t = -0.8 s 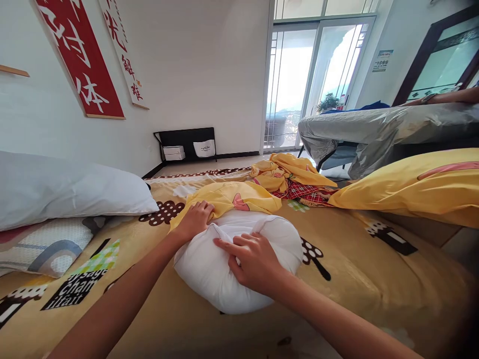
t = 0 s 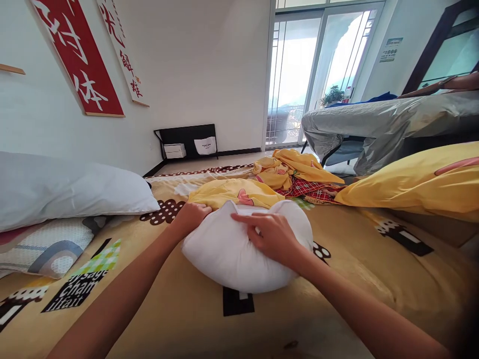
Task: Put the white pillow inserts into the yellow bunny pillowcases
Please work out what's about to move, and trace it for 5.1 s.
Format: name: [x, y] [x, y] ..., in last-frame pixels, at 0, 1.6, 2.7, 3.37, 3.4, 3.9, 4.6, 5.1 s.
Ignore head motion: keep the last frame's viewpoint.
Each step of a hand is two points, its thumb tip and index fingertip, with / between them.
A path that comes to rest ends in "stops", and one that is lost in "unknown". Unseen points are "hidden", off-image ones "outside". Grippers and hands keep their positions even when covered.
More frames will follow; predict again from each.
white pillow insert: [245, 248] [259, 240] [254, 251] [261, 253] [262, 253] [277, 237] [283, 232] [285, 229]
yellow bunny pillowcase: [231, 193] [200, 210] [214, 207] [210, 210] [210, 210] [216, 202] [216, 200] [217, 199]
left hand: [212, 216]/[209, 216] [208, 240]/[211, 242] [204, 228]/[199, 236] [218, 234]/[222, 233] [217, 231]/[221, 231] [211, 215]/[209, 221] [205, 240]/[205, 228] [210, 235]/[215, 232]
right hand: [250, 228]/[232, 218] [254, 196]/[234, 190] [236, 215]/[222, 211] [240, 212]/[243, 211] [241, 212]/[244, 209] [222, 263]/[221, 229] [245, 223]/[242, 200] [252, 217]/[248, 197]

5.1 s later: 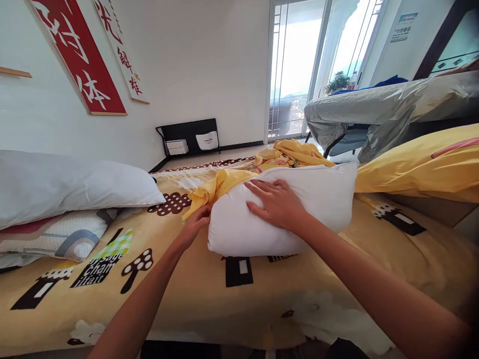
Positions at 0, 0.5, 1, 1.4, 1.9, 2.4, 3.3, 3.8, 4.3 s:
white pillow insert: [280, 210] [293, 212] [297, 200] [297, 201] [305, 199] [308, 191] [290, 205] [202, 205] [220, 220]
yellow bunny pillowcase: [217, 186] [220, 185] [227, 181] [225, 178] [234, 167] [240, 166] [232, 177] [229, 173] [223, 167]
left hand: [212, 219]/[216, 216] [228, 217]/[225, 209] [223, 224]/[221, 214] [222, 221]/[215, 220] [222, 205]/[220, 207] [229, 209]/[232, 199] [221, 213]/[219, 214] unknown
right hand: [249, 201]/[246, 184] [247, 228]/[235, 211] [240, 208]/[237, 200] [242, 208]/[236, 198] [236, 215]/[230, 201] [245, 203]/[240, 194] [326, 198]/[350, 186] [199, 239]/[202, 178] [203, 256]/[194, 227]

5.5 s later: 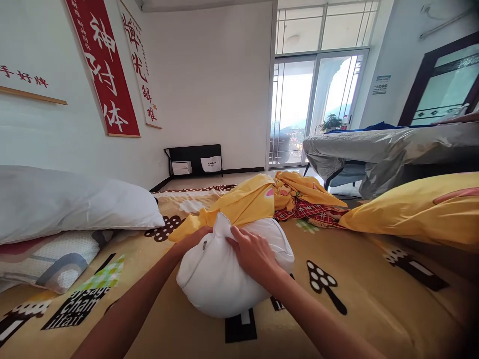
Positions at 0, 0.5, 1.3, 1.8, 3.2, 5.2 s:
white pillow insert: [234, 265] [238, 266] [233, 256] [235, 251] [221, 253] [214, 254]
yellow bunny pillowcase: hidden [240, 209] [230, 203] [233, 201] [233, 197] [220, 205]
right hand: [230, 238]/[232, 240] [239, 237]/[236, 241] [200, 279]/[199, 258] [191, 288]/[187, 261] [230, 263]/[223, 238] [240, 213]/[233, 213]

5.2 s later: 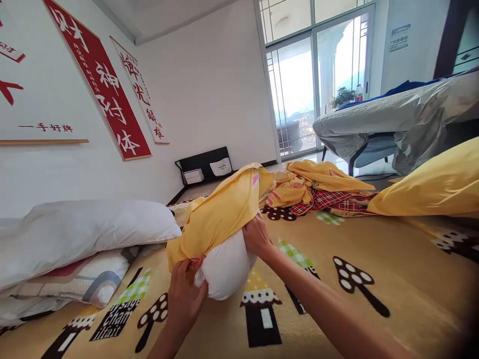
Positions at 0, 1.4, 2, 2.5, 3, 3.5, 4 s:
white pillow insert: [225, 261] [235, 235] [251, 247] [245, 251] [244, 241] [243, 235] [240, 229]
yellow bunny pillowcase: [221, 212] [273, 227] [273, 227] [268, 227] [265, 268] [254, 269] [251, 261]
left hand: [200, 277]/[190, 261] [197, 257]/[194, 259] [226, 296]/[225, 295] [218, 302]/[221, 304] [226, 300]/[218, 306] [224, 281]/[215, 291] [224, 255]/[215, 261]
right hand: [244, 217]/[238, 217] [210, 265]/[206, 257] [221, 288]/[223, 286] [244, 299]/[234, 292] [237, 279]/[237, 280] [233, 301]/[239, 279] unknown

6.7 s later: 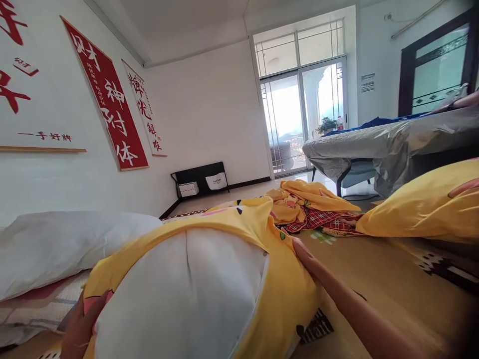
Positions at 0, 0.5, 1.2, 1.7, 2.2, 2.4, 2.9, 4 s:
white pillow insert: [183, 297] [214, 291] [211, 294] [211, 294] [214, 281] [217, 271] [218, 265] [225, 279]
yellow bunny pillowcase: [236, 254] [233, 234] [219, 235] [216, 238] [222, 238] [230, 236] [231, 241] [244, 314]
right hand: [279, 231]/[276, 238] [311, 209]/[297, 212] [259, 226]/[246, 215] [236, 242]/[228, 235] [241, 236]/[234, 232] [281, 226]/[271, 214] [276, 221]/[266, 220] [285, 269]/[294, 267]

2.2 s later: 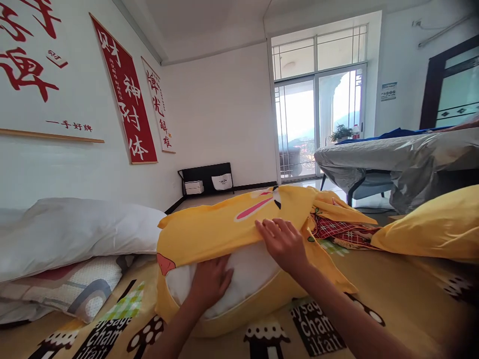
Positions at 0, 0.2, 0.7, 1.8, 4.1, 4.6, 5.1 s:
white pillow insert: [225, 279] [228, 270] [231, 264] [238, 278] [248, 285] [237, 268] [237, 258]
yellow bunny pillowcase: [239, 237] [243, 236] [244, 241] [256, 316] [271, 325] [273, 316] [242, 303]
left hand: [233, 263]/[231, 244] [213, 285]/[223, 265] [208, 301]/[205, 309] [186, 280]/[169, 292] [176, 305]/[174, 300] unknown
right hand: [259, 237]/[252, 233] [298, 231]/[287, 218] [295, 226]/[283, 224] [302, 276]/[311, 276] unknown

